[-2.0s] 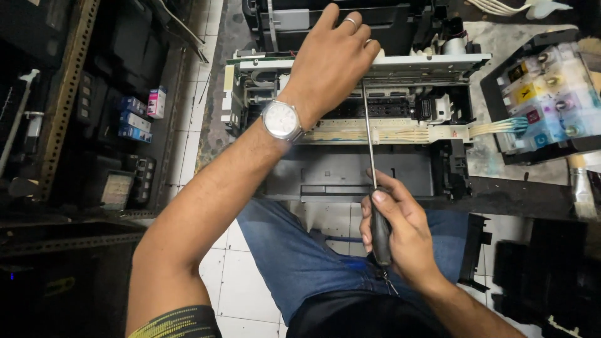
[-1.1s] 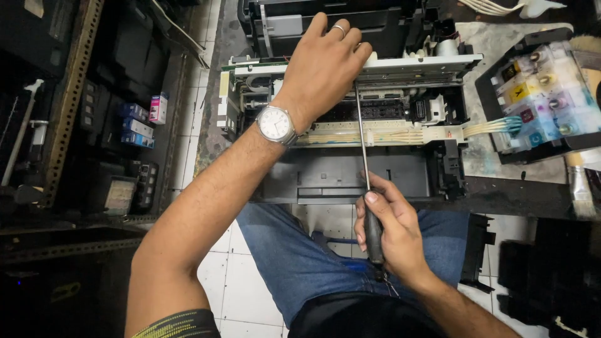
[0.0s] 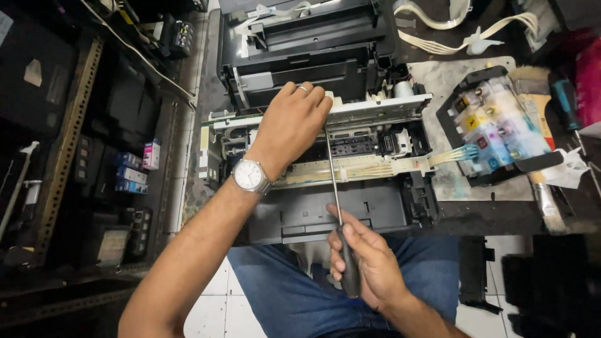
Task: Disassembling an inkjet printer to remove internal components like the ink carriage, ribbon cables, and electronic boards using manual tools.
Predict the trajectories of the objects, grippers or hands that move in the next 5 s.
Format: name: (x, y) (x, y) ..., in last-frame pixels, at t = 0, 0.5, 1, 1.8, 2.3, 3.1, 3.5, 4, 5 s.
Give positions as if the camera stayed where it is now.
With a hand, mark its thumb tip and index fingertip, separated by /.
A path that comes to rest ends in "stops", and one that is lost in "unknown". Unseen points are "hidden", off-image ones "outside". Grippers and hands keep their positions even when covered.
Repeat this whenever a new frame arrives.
long black-handled screwdriver: (339, 211) (345, 211) (339, 217) (341, 219) (345, 218) (343, 221) (347, 216) (349, 221) (365, 239)
left hand: (315, 105)/(318, 114) (316, 106)/(318, 114) (313, 108)/(318, 116) (320, 137)/(316, 115) (349, 173)/(330, 166) (335, 161)/(329, 169) (339, 160)/(328, 167) (342, 155)/(327, 163) (345, 147)/(336, 156)
right hand: (345, 227)/(330, 205) (342, 226)/(342, 202) (339, 234)/(328, 206) (341, 234)/(327, 219) (324, 229)/(337, 225) (331, 222)/(329, 221) (336, 222)/(336, 219) (340, 200)/(341, 208) (362, 225)/(356, 231)

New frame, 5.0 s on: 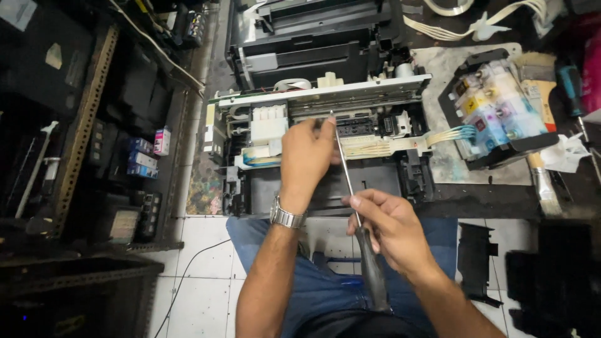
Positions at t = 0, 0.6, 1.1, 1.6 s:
long black-handled screwdriver: (356, 211) (411, 214) outside outside
left hand: (339, 122)/(332, 134) (399, 75)/(397, 74) (569, 61)/(579, 65) (539, 77)/(545, 80)
right hand: (353, 197)/(348, 204) (418, 234)/(401, 238) outside outside

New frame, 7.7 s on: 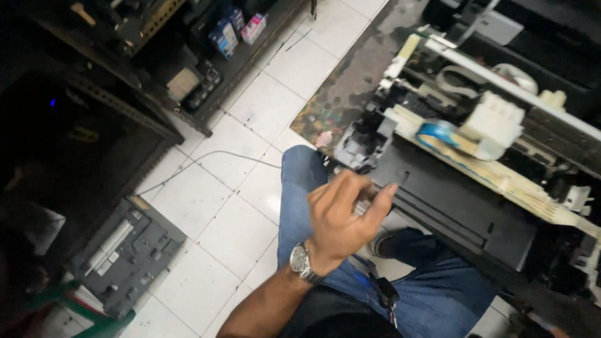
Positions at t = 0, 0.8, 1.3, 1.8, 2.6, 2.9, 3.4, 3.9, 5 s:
open inkjet printer chassis: hidden (429, 150) (454, 153) (508, 177) (514, 170) (514, 170) (488, 168) (482, 172) (479, 172)
left hand: (394, 185)/(376, 191) (355, 165)/(355, 150) (382, 166)/(378, 152) (400, 178)/(402, 164) (364, 196)/(358, 176) (402, 205)/(403, 197) (588, 165)/(584, 155) outside/(592, 140) (593, 133)/(582, 141)

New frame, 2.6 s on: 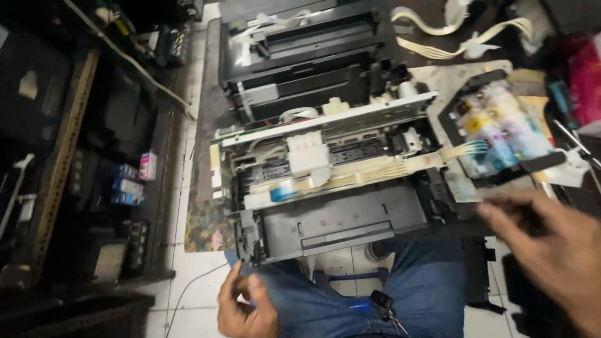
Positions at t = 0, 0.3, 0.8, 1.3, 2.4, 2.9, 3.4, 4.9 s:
white ink carriage: (308, 154) (308, 154) (308, 154) (308, 154) (308, 154) (284, 175) (316, 161) (349, 144)
thin black drive belt: hidden hidden hidden hidden hidden hidden (384, 147) (396, 133)
left hand: (252, 275)/(237, 264) (260, 275)/(257, 268) (345, 154)/(339, 150) (366, 108)/(366, 115) (358, 113)/(359, 121) (321, 213)/(284, 204) (349, 204)/(324, 200) (252, 155)/(252, 163)
right hand: (484, 213)/(489, 199) (415, 139)/(423, 129) (409, 124)/(425, 121) (407, 126)/(419, 119) (401, 138)/(427, 131) (412, 131)/(425, 126) (408, 131)/(409, 121) (422, 128)/(420, 118)

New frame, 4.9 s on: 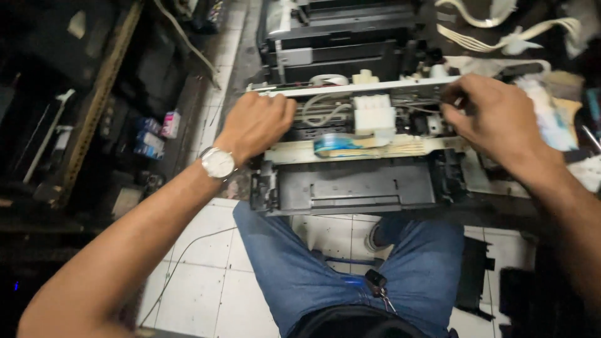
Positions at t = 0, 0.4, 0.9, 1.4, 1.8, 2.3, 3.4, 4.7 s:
thin black drive belt: (423, 109) (425, 110) (420, 110) (423, 108) (423, 110) (416, 112) (417, 114) (441, 109)
left hand: (281, 110)/(279, 118) (283, 106)/(274, 117) (264, 111)/(268, 117) (279, 109)/(275, 119) (286, 105)/(279, 120) (285, 131)/(286, 120) (307, 147)/(296, 160) (302, 167)/(312, 127)
right hand: (449, 107)/(449, 96) (444, 107)/(453, 97) (441, 107)/(446, 96) (443, 103)/(449, 95) (440, 106)/(446, 96) (432, 118)/(436, 107) (437, 129)/(452, 132) (469, 123)/(490, 129)

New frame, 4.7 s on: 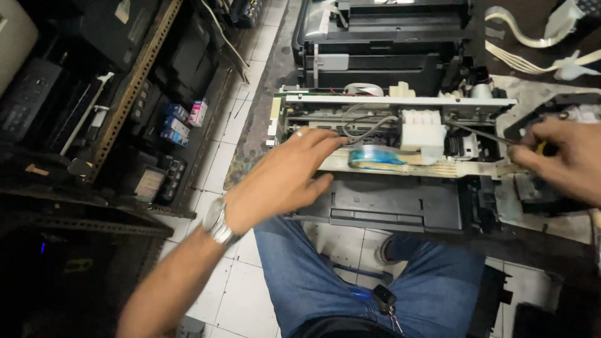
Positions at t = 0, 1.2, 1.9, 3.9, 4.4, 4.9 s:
thin black drive belt: (481, 133) hidden (482, 155) stops
small blue screwdriver: hidden hidden hidden (400, 190) (302, 148) (306, 132)
left hand: (330, 178)/(345, 139) (385, 242)/(391, 240) (454, 269)/(425, 269) (248, 252)/(250, 252) (221, 204)/(230, 210) (286, 119)/(283, 86)
right hand: (510, 152)/(533, 160) (486, 208)/(487, 219) (479, 203)/(484, 216) (411, 207)/(408, 183) (301, 162)/(305, 150) (304, 138)/(307, 126)

